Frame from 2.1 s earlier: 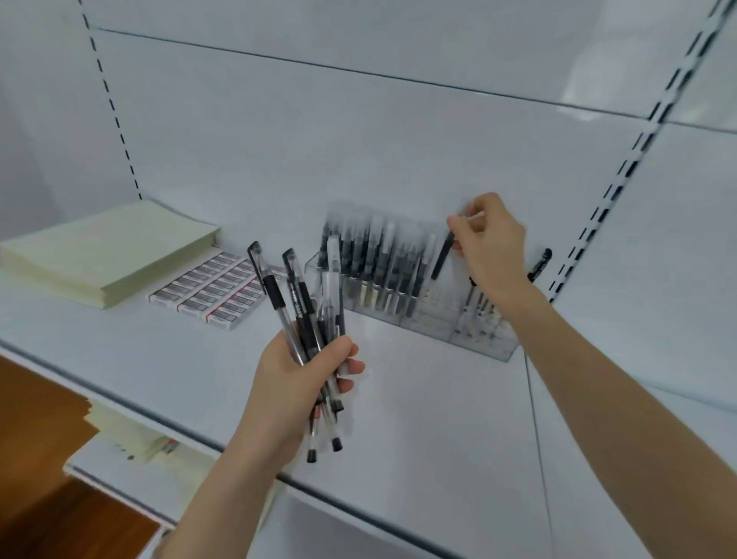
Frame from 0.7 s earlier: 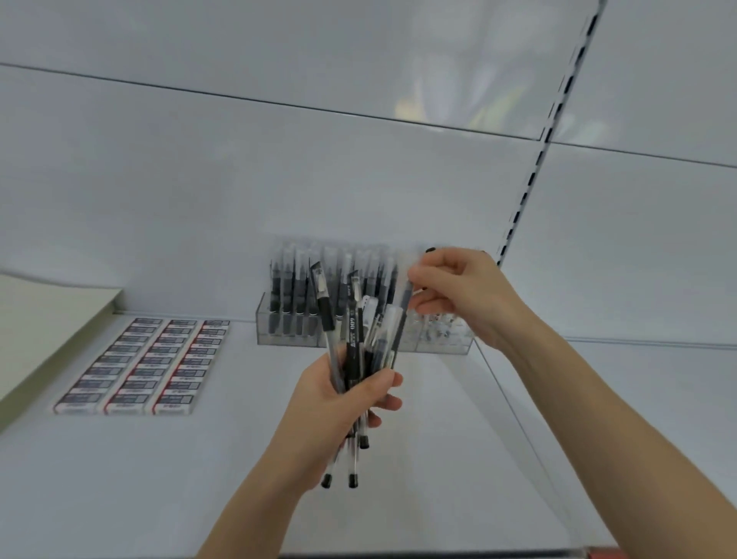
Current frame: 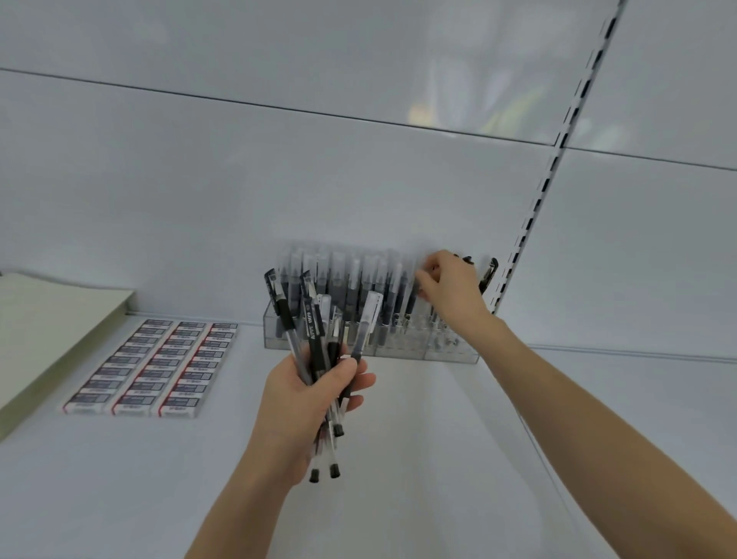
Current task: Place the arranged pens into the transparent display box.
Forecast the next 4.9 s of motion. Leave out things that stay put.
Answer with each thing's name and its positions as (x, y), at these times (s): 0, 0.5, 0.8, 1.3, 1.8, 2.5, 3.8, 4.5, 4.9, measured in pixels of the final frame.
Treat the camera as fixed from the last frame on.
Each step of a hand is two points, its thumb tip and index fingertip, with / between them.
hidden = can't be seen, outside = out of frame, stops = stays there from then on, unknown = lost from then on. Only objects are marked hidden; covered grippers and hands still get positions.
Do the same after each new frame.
bunch of black pens: (320, 357) (348, 357) (331, 352) (323, 352) (330, 350) (333, 346) (343, 344) (390, 355) (372, 348)
black pen with frosted cap: (360, 340) (399, 344) (446, 268) (430, 281) (428, 291) hidden hidden hidden hidden
clear gel pen with black grip: hidden hidden hidden hidden hidden (362, 361) (474, 281) hidden hidden
clear gel pen with black grip: hidden hidden hidden hidden hidden hidden (371, 334) (441, 337) (511, 278)
black pen with frosted cap: hidden hidden hidden hidden hidden (334, 329) (356, 339) (416, 343) (400, 336)
left hand: (352, 360)/(355, 352) (381, 356)/(383, 348) (363, 354)/(363, 346) (357, 355)/(355, 343) (363, 352)/(365, 344) (360, 347)/(366, 340) (369, 352)/(375, 345) (427, 356)/(427, 348) (402, 350)/(410, 341)
right hand: (422, 267)/(422, 268) (418, 285)/(417, 285) (475, 220)/(479, 209) (441, 235)/(442, 231) (442, 250)/(438, 255) (432, 273)/(430, 270) (484, 249)/(481, 238) (456, 294)/(457, 300) (527, 252)/(532, 251)

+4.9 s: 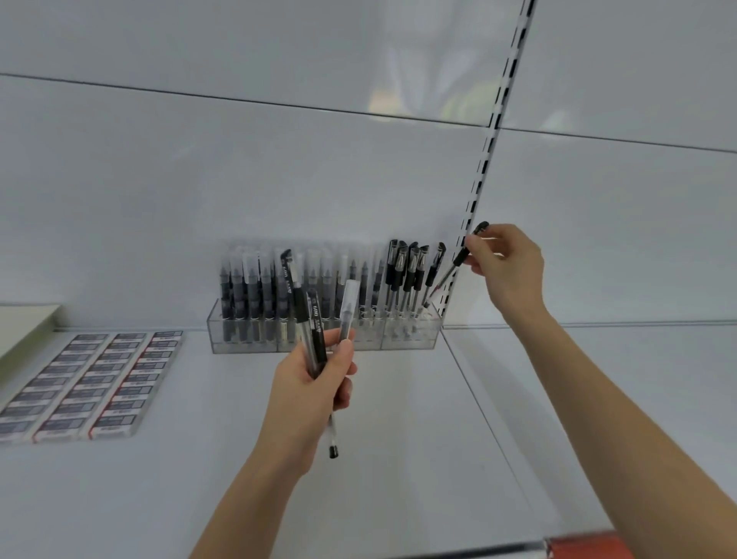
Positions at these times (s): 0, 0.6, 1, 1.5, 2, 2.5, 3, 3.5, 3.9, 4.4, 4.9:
bunch of black pens: (317, 343) (316, 353) (307, 347) (274, 349) (300, 354) hidden hidden hidden hidden hidden hidden
clear gel pen with black grip: (457, 262) (429, 283) hidden hidden hidden hidden hidden hidden hidden hidden hidden
black pen with frosted cap: (346, 328) (357, 346) (385, 314) (360, 273) hidden hidden hidden hidden hidden hidden hidden
clear gel pen with black grip: hidden hidden hidden hidden (314, 351) (383, 313) (414, 265) (395, 290) hidden hidden hidden
clear gel pen with black grip: hidden hidden hidden hidden (292, 348) (313, 339) (312, 338) (322, 337) (363, 342) (447, 265) (415, 281)
left hand: (348, 343)/(356, 333) (355, 355)/(359, 345) (336, 351)/(349, 344) (286, 354)/(294, 360) (313, 355)/(323, 347) (325, 350)/(341, 354) (305, 344)/(329, 355) (321, 352)/(335, 355) (362, 362)/(371, 353) (358, 432)/(344, 391) (356, 432)/(343, 391)
right hand: (470, 235)/(475, 233) (441, 259)/(445, 256) (410, 262)/(412, 268) (366, 231)/(372, 235) (385, 273)/(379, 280) (420, 265)/(418, 268) (431, 233)/(430, 237) (398, 262)/(400, 272) (387, 305)/(380, 315) (461, 238)/(468, 239) (418, 254)/(423, 255)

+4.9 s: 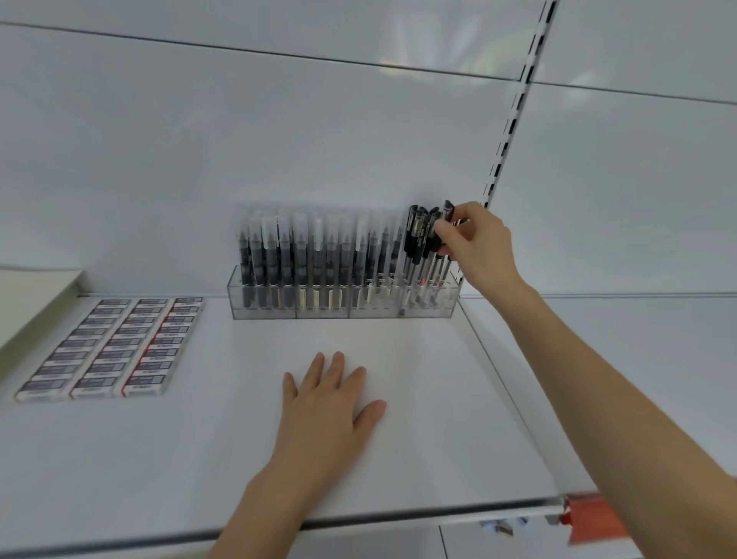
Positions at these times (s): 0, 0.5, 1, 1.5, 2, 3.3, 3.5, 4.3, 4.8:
left hand: (377, 394)/(362, 356) (377, 392)/(361, 355) (503, 433)/(486, 375) outside outside outside outside outside outside
right hand: (439, 220)/(445, 221) (441, 277)/(452, 263) outside outside outside outside outside outside outside

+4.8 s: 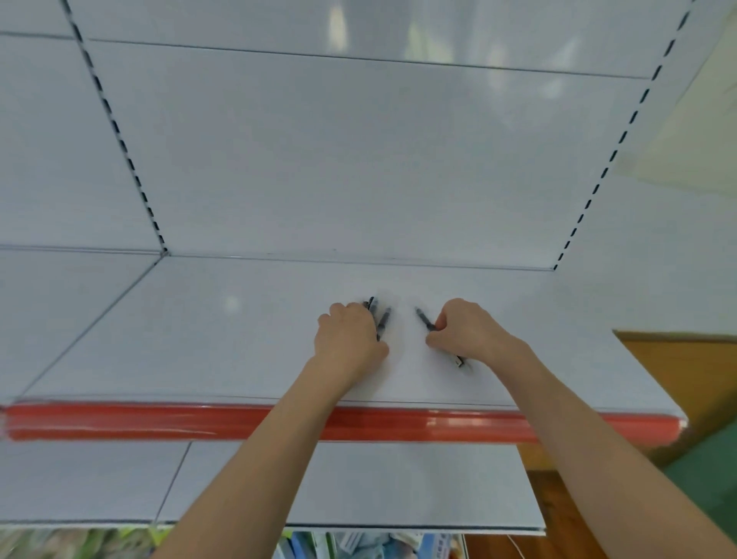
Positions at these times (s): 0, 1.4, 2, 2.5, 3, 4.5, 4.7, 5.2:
bunch of black pens: (371, 320) hidden hidden hidden outside outside outside outside
black pen with frosted cap: (440, 335) outside outside outside outside hidden hidden hidden
left hand: (375, 337)/(354, 319) outside unknown
right hand: (435, 338)/(449, 333) outside outside outside outside outside outside outside

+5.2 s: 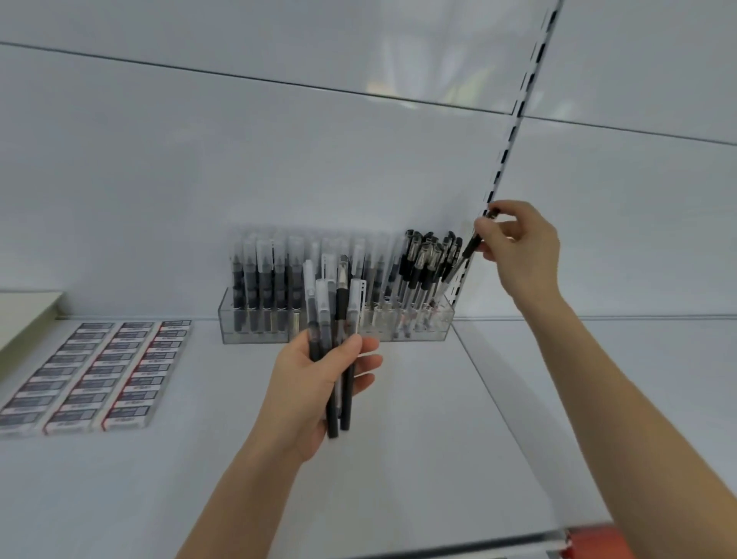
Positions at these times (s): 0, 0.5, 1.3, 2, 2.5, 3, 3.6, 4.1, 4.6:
bunch of black pens: (332, 340) (339, 338) (303, 347) (322, 343) (343, 342) (347, 342) (340, 347) (294, 345) (311, 350)
clear gel pen with black grip: (464, 256) (445, 271) hidden hidden hidden hidden hidden hidden hidden
black pen with frosted cap: (350, 349) (365, 346) (405, 253) (397, 279) hidden hidden hidden hidden hidden
clear gel pen with black grip: (341, 323) (349, 319) (326, 342) (349, 343) (421, 303) (459, 270) hidden hidden hidden
black pen with frosted cap: hidden hidden (313, 328) (333, 325) (363, 325) (372, 326) (379, 341) (381, 271) hidden
black pen with frosted cap: hidden hidden hidden hidden (343, 356) (344, 353) (344, 358) (299, 348) (336, 347)
black pen with frosted cap: hidden hidden hidden hidden (330, 326) (332, 327) (333, 330) (289, 334) (305, 341)
left hand: (360, 336)/(363, 329) (365, 334)/(369, 325) (329, 341)/(332, 344) (348, 340)/(352, 336) (376, 337)/(376, 330) (374, 336)/(377, 337) (371, 340)/(378, 343) (312, 344)/(323, 351) (337, 347)/(344, 338)
right hand: (481, 218)/(485, 205) (460, 241)/(451, 235) (423, 210)/(422, 197) (400, 253)/(400, 254) (441, 248)/(443, 235) (466, 238)/(470, 227) (397, 274)/(395, 278) (394, 221)/(391, 218) (378, 264)/(372, 278)

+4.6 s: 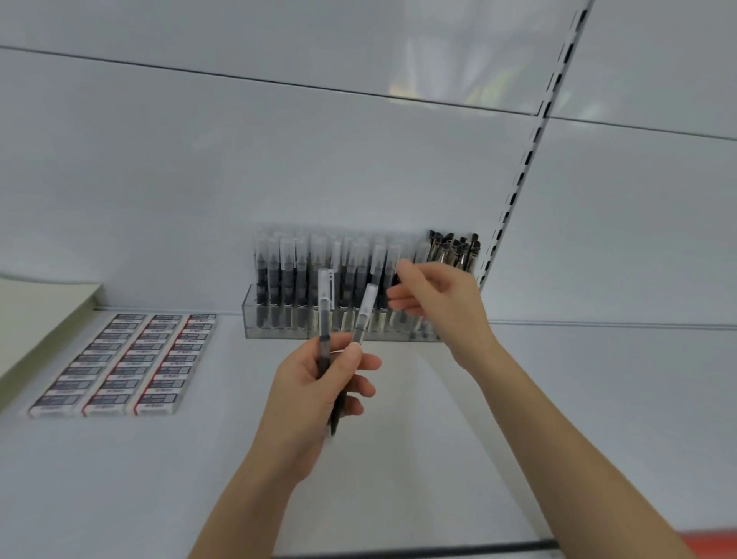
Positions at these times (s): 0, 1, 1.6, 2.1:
black pen with frosted cap: (355, 343) (401, 283) hidden hidden
black pen with frosted cap: (325, 337) (315, 328) (402, 333) (430, 262)
left hand: (355, 343)/(363, 336) (309, 345)/(332, 347) (376, 371)/(385, 356) (349, 438)/(331, 446)
right hand: (397, 264)/(391, 277) (398, 248)/(406, 252) (416, 295)/(415, 299) (445, 224)/(439, 227)

